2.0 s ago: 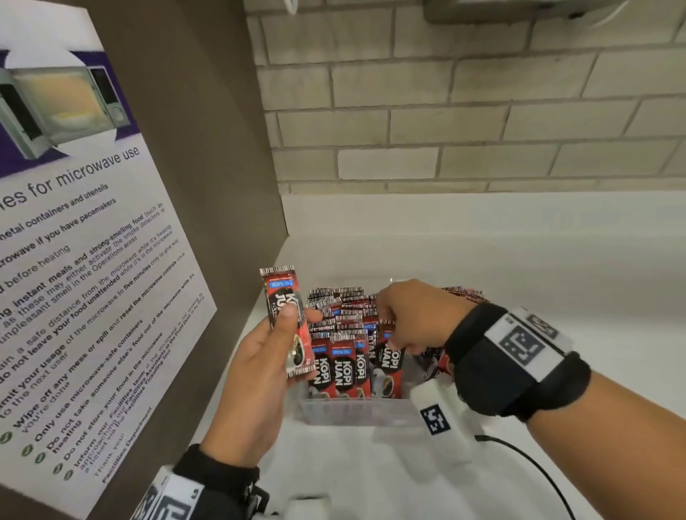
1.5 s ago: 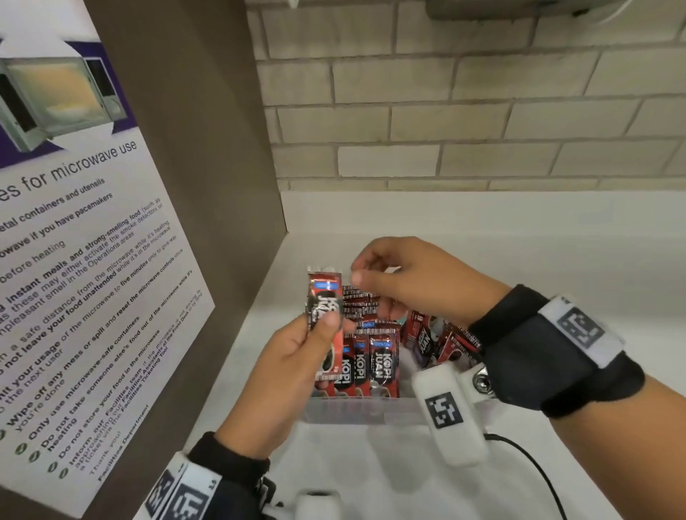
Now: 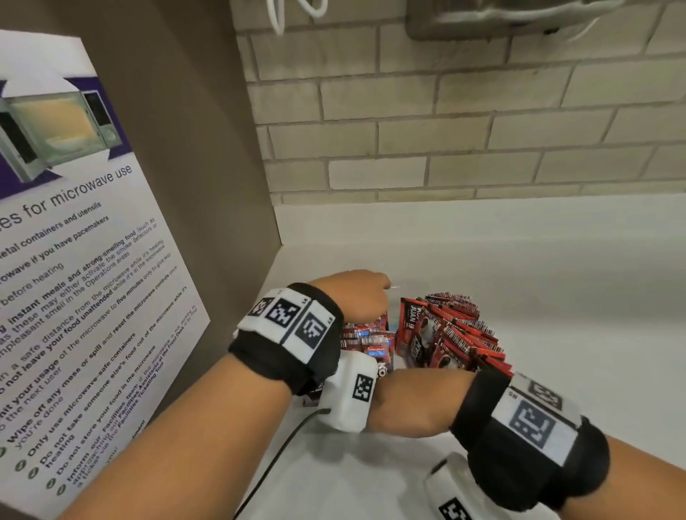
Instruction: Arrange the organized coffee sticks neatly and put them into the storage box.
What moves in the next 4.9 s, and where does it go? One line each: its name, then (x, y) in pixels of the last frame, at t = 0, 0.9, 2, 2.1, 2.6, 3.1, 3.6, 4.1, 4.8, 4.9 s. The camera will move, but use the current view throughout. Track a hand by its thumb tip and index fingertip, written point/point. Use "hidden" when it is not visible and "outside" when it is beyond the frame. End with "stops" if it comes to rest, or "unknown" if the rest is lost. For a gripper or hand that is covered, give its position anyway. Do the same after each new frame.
left hand: (372, 300)/(388, 286) (380, 323)/(391, 297) (371, 330)/(380, 294) (373, 333)/(379, 288) (370, 325)/(372, 301) (337, 286)/(356, 271) (330, 288)/(354, 275) (400, 316)/(410, 264) (432, 325)/(431, 301) (427, 321)/(428, 296)
right hand: (338, 421)/(334, 407) (327, 434)/(347, 408) (366, 364)/(385, 317) (364, 361)/(388, 314) (363, 369)/(344, 326) (366, 375)/(344, 334) (374, 350)/(372, 319) (508, 277)/(491, 258) (445, 349)/(436, 320) (443, 354)/(426, 328)

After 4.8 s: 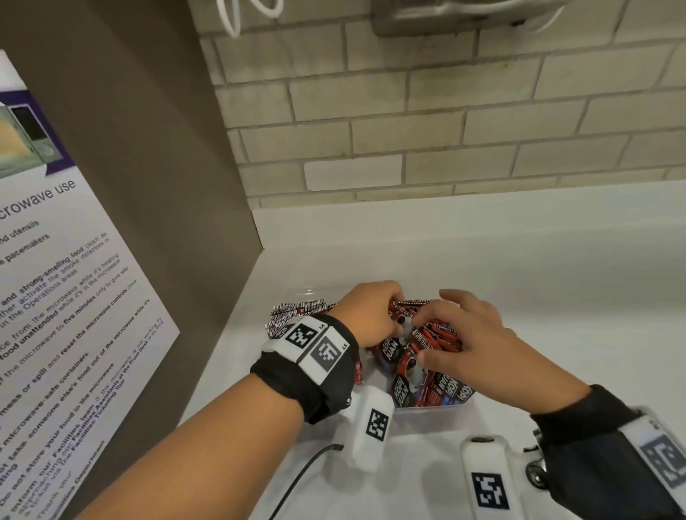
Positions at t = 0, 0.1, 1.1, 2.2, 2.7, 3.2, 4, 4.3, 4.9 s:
bunch of red and black coffee sticks: (399, 335) (396, 335) (373, 272) (298, 307) (284, 330) (262, 334) (255, 322) (253, 328) (271, 352)
small stack of red and black coffee sticks: hidden hidden hidden hidden hidden (346, 263) (315, 317) (337, 321) (352, 267)
left hand: (405, 327)/(404, 302) (400, 323)/(401, 297) (366, 248)/(364, 240) (311, 289)/(340, 282) (301, 306)/(320, 300) (277, 308)/(291, 293) (277, 291)/(282, 280) (285, 310)/(279, 290) (303, 393)/(293, 354)
right hand: (412, 353)/(403, 323) (410, 358)/(392, 332) (410, 356)/(397, 339) (286, 322)/(282, 273) (306, 300)/(301, 260) (362, 265)/(374, 257) (270, 365)/(288, 339) (316, 320)/(302, 323) (329, 273)/(325, 266)

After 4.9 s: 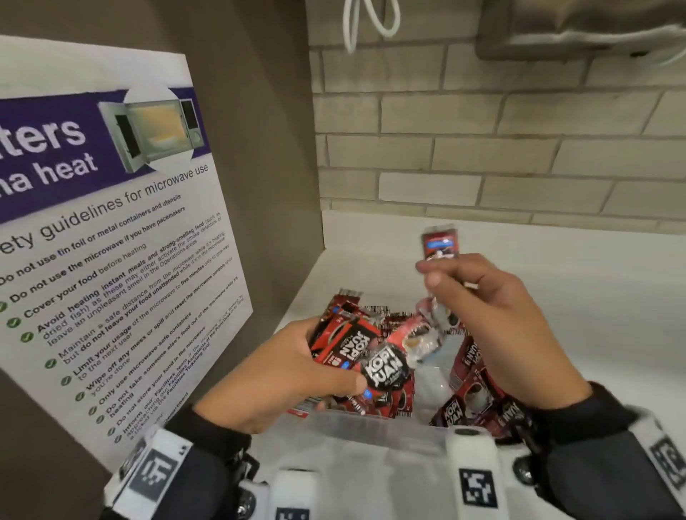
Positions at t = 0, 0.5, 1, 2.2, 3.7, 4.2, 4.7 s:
bunch of red and black coffee sticks: (348, 345) (306, 297) (322, 317) (331, 321) (303, 297) (310, 304) (325, 309)
small stack of red and black coffee sticks: (443, 279) (365, 369) (387, 309) (388, 313) (422, 312) (403, 316) (419, 304)
left hand: (375, 391)/(368, 351) (354, 288)/(335, 280) (342, 298)/(341, 296) (369, 313)/(365, 295) (335, 320)/(333, 308) (317, 292)/(347, 279) (353, 322)/(344, 307)
right hand: (420, 281)/(415, 273) (356, 386)/(343, 314) (350, 324)/(347, 323) (380, 293)/(366, 291) (392, 294)/(385, 313) (378, 307)/(424, 238) (385, 309)/(387, 278)

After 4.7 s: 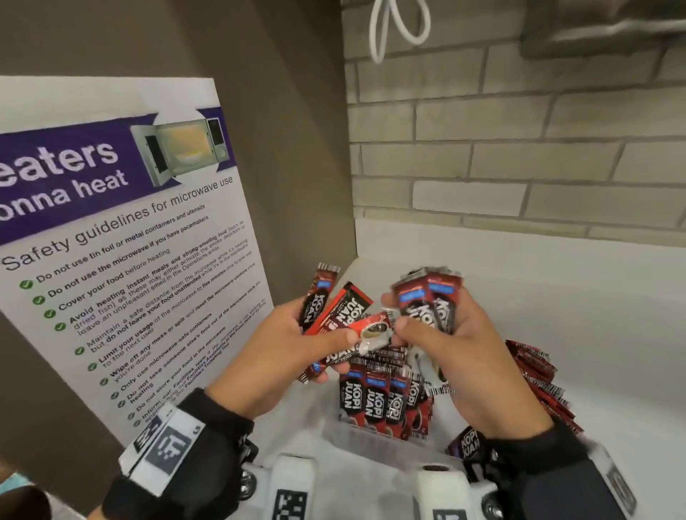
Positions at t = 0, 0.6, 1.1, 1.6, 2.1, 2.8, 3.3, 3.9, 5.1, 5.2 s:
bunch of red and black coffee sticks: (332, 319) (322, 283) (389, 284) (382, 299) (374, 309) (306, 270) (355, 285) (330, 284) (353, 302) (360, 304)
small stack of red and black coffee sticks: (429, 322) (457, 316) (429, 336) (463, 324) (472, 318) (458, 317) (434, 338) (494, 316) (441, 327) (445, 325)
left hand: (359, 334)/(352, 318) (364, 287)/(353, 281) (429, 310)/(407, 290) (397, 297)/(398, 292) (397, 307)/(411, 317) (354, 294)/(338, 264) (396, 312)/(392, 282) (358, 300)/(359, 295) (356, 292)/(363, 295) (358, 296)/(376, 289)
right hand: (392, 324)/(397, 291) (422, 303)/(439, 284) (429, 298)/(393, 295) (442, 302)/(447, 292) (430, 300)/(452, 293) (422, 305)/(424, 292) (396, 325)/(401, 307) (470, 285)/(474, 282) (426, 314)/(409, 296) (426, 312)/(415, 298)

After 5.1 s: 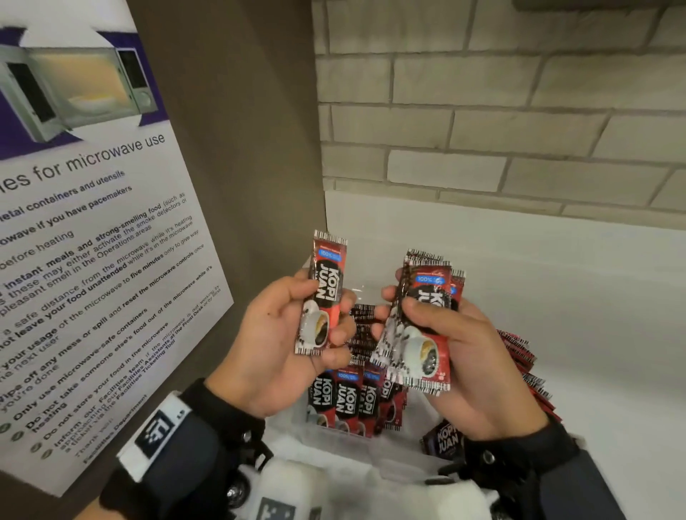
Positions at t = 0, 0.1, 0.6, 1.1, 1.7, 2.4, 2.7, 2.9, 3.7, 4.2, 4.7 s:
bunch of red and black coffee sticks: (322, 294) (330, 295) (403, 320) (419, 317) (364, 303) (319, 296) (268, 293) (273, 304) (285, 318) (310, 327) (258, 322)
red and black coffee stick: (322, 294) (330, 296) (394, 323) (423, 324) (372, 314) (357, 289) (403, 317) (398, 384) (386, 402) (386, 402) hidden
red and black coffee stick: hidden hidden hidden hidden hidden (324, 306) (279, 297) (281, 307) (293, 325) (373, 314) (395, 409)
red and black coffee stick: hidden hidden hidden hidden hidden hidden hidden hidden hidden (318, 339) (263, 335)
left hand: (326, 283)/(333, 284) (327, 287)/(349, 277) (387, 311)/(407, 281) (415, 323)/(393, 269) (392, 315)/(415, 277) (345, 287)/(368, 264) (294, 272)/(305, 263) (298, 284)/(310, 273) (307, 307)/(319, 292) (332, 304)/(349, 298) (280, 298)/(290, 295)
right hand: (406, 308)/(386, 285) (407, 305)/(393, 287) (386, 306)/(383, 278) (411, 285)/(397, 278) (369, 286)/(381, 243) (387, 251)/(386, 228) (430, 295)/(431, 294) (423, 361)/(423, 349) (386, 332)/(425, 325) (390, 291)/(400, 276) (403, 378)/(420, 376)

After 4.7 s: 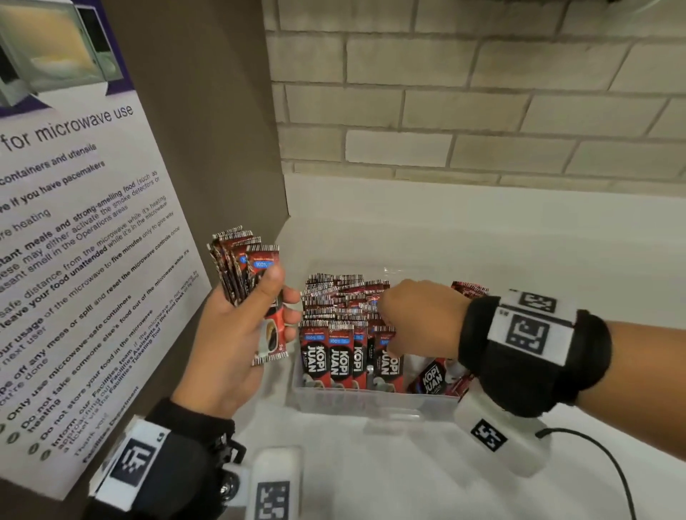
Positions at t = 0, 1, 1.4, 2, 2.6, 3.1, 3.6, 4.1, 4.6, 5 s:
bunch of red and black coffee sticks: (255, 295) (325, 292) (318, 271) (288, 273) (299, 280) (295, 283) (324, 285) (317, 291) (296, 290) (303, 290)
red and black coffee stick: (267, 303) (337, 300) (369, 258) (408, 296) (413, 321) (406, 314) (417, 307) (417, 307) hidden hidden
red and black coffee stick: hidden hidden (325, 276) (296, 278) (306, 286) (302, 288) (327, 291) (401, 259) (409, 314) (412, 319)
left hand: (277, 268)/(282, 267) (340, 267)/(357, 264) (355, 254)/(362, 252) (321, 258)/(324, 262) (331, 265)/(329, 268) (328, 267)/(327, 272) (343, 249)/(363, 269) (338, 265)/(359, 271) (311, 263)/(333, 269) (320, 267)/(339, 274)
right hand: (389, 335)/(406, 330) (341, 259)/(340, 238) (397, 218)/(397, 216) (422, 257)/(419, 260) (408, 293)/(412, 282) (400, 286)/(406, 279) (374, 224)/(381, 218) (407, 231)/(405, 226) (412, 292)/(422, 277) (402, 284)/(419, 262)

